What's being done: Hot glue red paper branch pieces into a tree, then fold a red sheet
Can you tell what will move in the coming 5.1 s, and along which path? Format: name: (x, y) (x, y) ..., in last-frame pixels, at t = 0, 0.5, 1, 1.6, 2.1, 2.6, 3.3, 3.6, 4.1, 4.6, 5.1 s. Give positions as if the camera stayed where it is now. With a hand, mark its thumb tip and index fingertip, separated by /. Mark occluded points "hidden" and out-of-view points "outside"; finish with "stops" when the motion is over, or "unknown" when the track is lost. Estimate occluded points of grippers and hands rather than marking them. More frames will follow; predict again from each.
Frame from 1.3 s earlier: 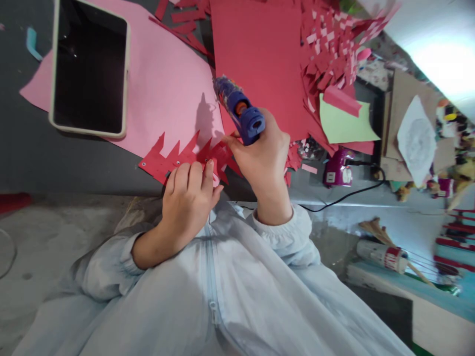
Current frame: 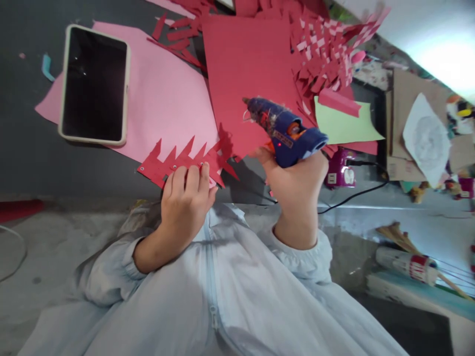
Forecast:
blue hot glue gun: (285, 130) (301, 150) (296, 162) (306, 166) (312, 168) stops
left hand: (211, 187)/(205, 166) (214, 182)/(205, 161) (215, 183)/(203, 162) (216, 183)/(206, 159) (226, 176)/(216, 153) (232, 170)/(226, 143) (236, 174)/(226, 142) (238, 179)/(225, 143) (239, 181)/(230, 145) (239, 177)/(221, 140) (233, 172)/(219, 153)
right hand: (254, 148)/(266, 149) (269, 165)/(271, 160) (266, 177)/(269, 171) (275, 179)/(277, 173) (281, 179)/(281, 178) (283, 179)/(285, 176) (288, 179)/(288, 183) (287, 179)/(286, 180) (286, 179)/(286, 181) (283, 179)/(283, 178) (284, 179)/(282, 182)

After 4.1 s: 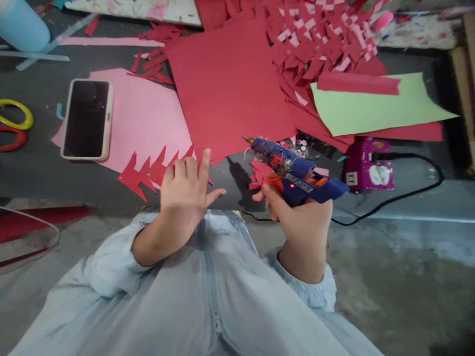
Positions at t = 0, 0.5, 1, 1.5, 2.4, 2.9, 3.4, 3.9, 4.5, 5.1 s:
blue hot glue gun: (295, 171) (292, 171) (295, 171) (295, 173) (283, 173) (295, 175) stops
red paper tree: (165, 172) (164, 172) (165, 172) (166, 175) (167, 174) (160, 140) (176, 171) (179, 172) stops
left hand: (218, 188)/(206, 153) (219, 184)/(197, 149) (201, 180)/(192, 161) (209, 203)/(208, 175) (139, 187)/(125, 167) (115, 158)/(115, 158) (134, 178)/(148, 174) (190, 194)/(193, 174) (212, 213)/(206, 176) (209, 209)/(205, 179)
right hand: (262, 185)/(265, 188) (258, 185)/(261, 183) (260, 185)/(263, 188) (259, 187)/(263, 184) (248, 187)/(254, 183) (256, 188)/(262, 185) (259, 188)/(264, 187) (258, 188)/(262, 184) (261, 189)/(263, 188) (260, 189)/(263, 189)

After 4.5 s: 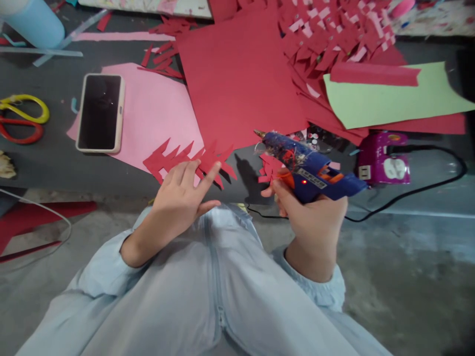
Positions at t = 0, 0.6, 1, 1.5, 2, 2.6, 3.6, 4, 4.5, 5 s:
left hand: (221, 204)/(215, 168) (217, 200)/(213, 172) (218, 196)/(203, 162) (216, 198)/(211, 169) (220, 203)/(205, 161) (218, 204)/(220, 173) (219, 198)/(214, 165) (223, 205)/(214, 167) (193, 189)/(202, 162) (204, 216)/(212, 194)

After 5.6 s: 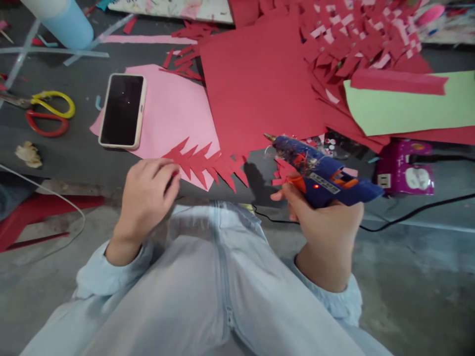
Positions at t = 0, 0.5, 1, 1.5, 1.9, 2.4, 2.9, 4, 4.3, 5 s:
blue hot glue gun: (321, 172) (315, 169) (310, 170) (309, 172) (307, 173) (312, 173) (311, 170) (305, 172) (304, 172) (309, 172)
red paper tree: (204, 163) (203, 163) (203, 163) (200, 162) (174, 81) (175, 44) (166, 87) stops
left hand: (179, 179)/(180, 171) (179, 162)/(173, 149) (190, 163)/(176, 142) (184, 161)/(174, 164) (161, 86)/(152, 82) (157, 39)/(159, 40) (174, 132)/(170, 132) (169, 139)/(165, 130) (168, 139)/(164, 127) (184, 155)/(184, 147)
right hand: (282, 183)/(285, 180) (275, 180)/(279, 178) (274, 180)/(278, 179) (276, 182)/(280, 181) (280, 185)/(281, 185) (285, 186)/(280, 191) (284, 184)/(278, 193) (280, 186)/(276, 192) (279, 185)/(276, 190) (290, 183)/(292, 183)

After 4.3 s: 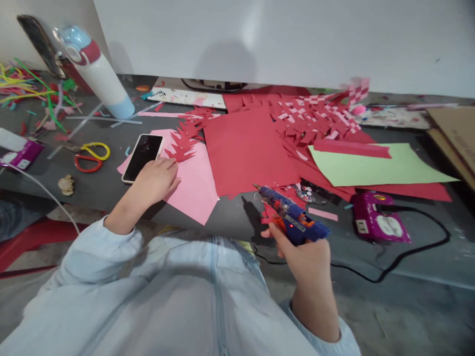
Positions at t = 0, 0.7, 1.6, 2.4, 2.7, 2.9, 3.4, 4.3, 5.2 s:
blue hot glue gun: (291, 215) (296, 215) outside (443, 229) (438, 238) stops
left hand: (179, 179)/(177, 169) (190, 192)/(191, 186) (264, 231)/(266, 218) (280, 246)/(279, 233) (255, 223)/(250, 219) (237, 217)/(230, 221) (214, 208)/(212, 210) (211, 186)/(217, 185) (207, 186)/(209, 189)
right hand: (269, 224)/(269, 230) (279, 223)/(283, 224) outside (453, 250)/(473, 237) outside (412, 226)/(416, 247) (268, 203)/(273, 218) (269, 193)/(269, 205) (287, 198)/(285, 209)

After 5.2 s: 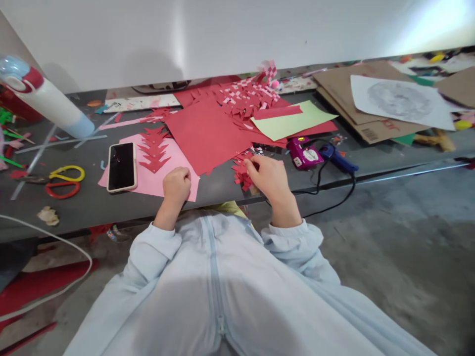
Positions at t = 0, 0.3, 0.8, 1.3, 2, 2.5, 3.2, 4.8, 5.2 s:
large red paper sheet: (207, 135) (207, 135) (207, 135) (207, 135) (207, 135) (207, 135) (204, 134) hidden (254, 104)
left hand: (187, 175)/(190, 177) (186, 180)/(190, 183) (171, 230)/(180, 231) (144, 288)/(156, 284) (161, 205)/(170, 208) (188, 186)/(194, 190) (189, 182)/(196, 182) (184, 186)/(191, 187) (181, 190)/(188, 191)
right hand: (246, 161)/(248, 170) (272, 170)/(272, 179) (345, 216)/(339, 222) (385, 238)/(379, 241) (277, 178)/(280, 188) (247, 145)/(247, 142) (240, 145)/(244, 141) unknown

